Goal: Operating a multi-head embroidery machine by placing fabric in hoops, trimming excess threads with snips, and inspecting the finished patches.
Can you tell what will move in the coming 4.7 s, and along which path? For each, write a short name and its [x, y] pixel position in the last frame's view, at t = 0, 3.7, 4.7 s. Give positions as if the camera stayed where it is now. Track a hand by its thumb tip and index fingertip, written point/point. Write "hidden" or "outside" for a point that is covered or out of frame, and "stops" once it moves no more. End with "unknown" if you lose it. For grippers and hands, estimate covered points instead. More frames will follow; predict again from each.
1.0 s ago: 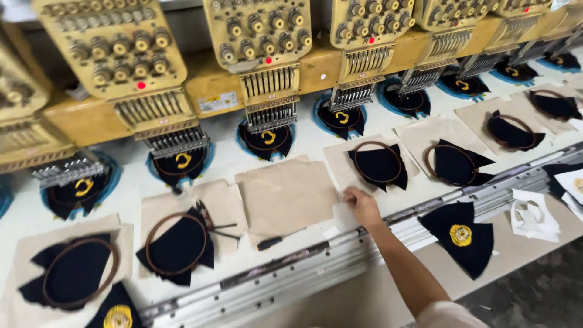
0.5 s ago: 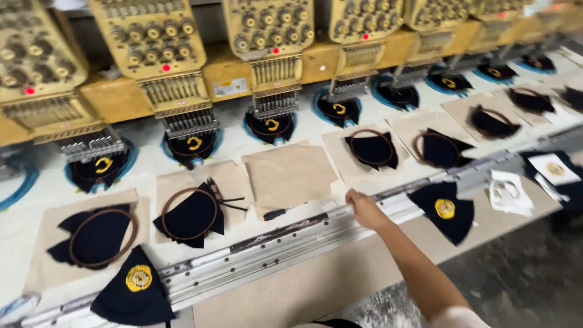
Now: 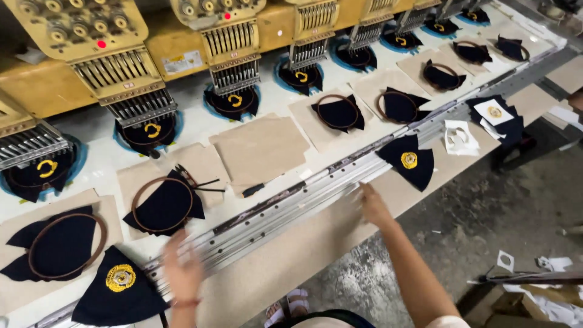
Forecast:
left hand: [204, 238]/[202, 222] [321, 264]/[316, 262] [267, 278]/[259, 270]
right hand: [359, 201]/[354, 184] [320, 175]/[322, 174] [313, 150]/[310, 151]

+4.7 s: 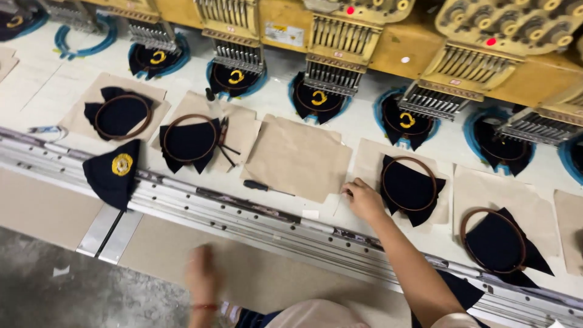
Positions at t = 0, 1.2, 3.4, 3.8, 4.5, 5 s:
navy fabric panel with gold emblem: [117, 169] hidden [124, 162] [123, 159] [384, 244] outside
small dark thread snips: hidden hidden hidden hidden [426, 305] [484, 321]
left hand: [208, 258]/[208, 246] [240, 255]/[245, 248] [154, 192]/[137, 185] [137, 182]/[131, 181] [338, 264]/[340, 245] outside/[418, 286]
right hand: [347, 194]/[343, 192] outside unknown

